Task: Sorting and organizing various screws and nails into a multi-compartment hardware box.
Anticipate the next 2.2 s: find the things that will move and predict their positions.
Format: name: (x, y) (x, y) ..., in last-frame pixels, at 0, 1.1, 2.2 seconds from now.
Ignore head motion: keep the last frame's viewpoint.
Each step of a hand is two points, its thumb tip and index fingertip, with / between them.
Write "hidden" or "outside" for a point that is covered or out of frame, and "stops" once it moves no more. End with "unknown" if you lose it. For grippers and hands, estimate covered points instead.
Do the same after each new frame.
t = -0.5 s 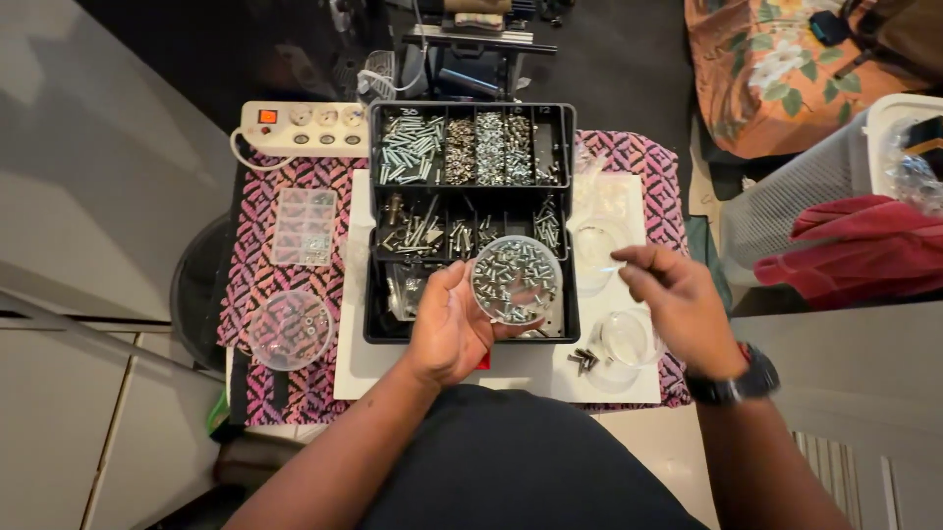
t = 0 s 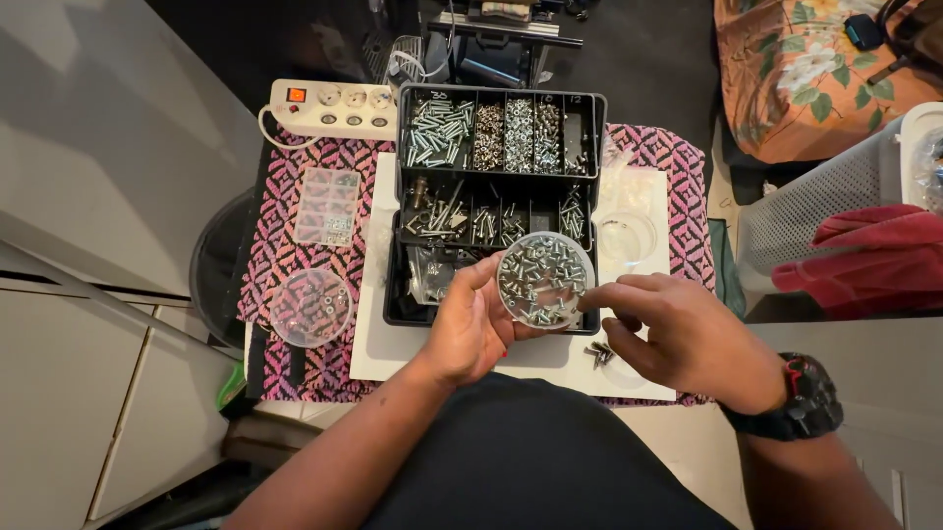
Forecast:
round clear container of screws: (545, 280) (526, 283) (524, 272)
left hand: (489, 258)/(548, 252) (480, 263)/(531, 255) (477, 268)/(507, 243)
right hand: (611, 328)/(584, 302) (569, 330)/(558, 303) (518, 319)/(562, 233)

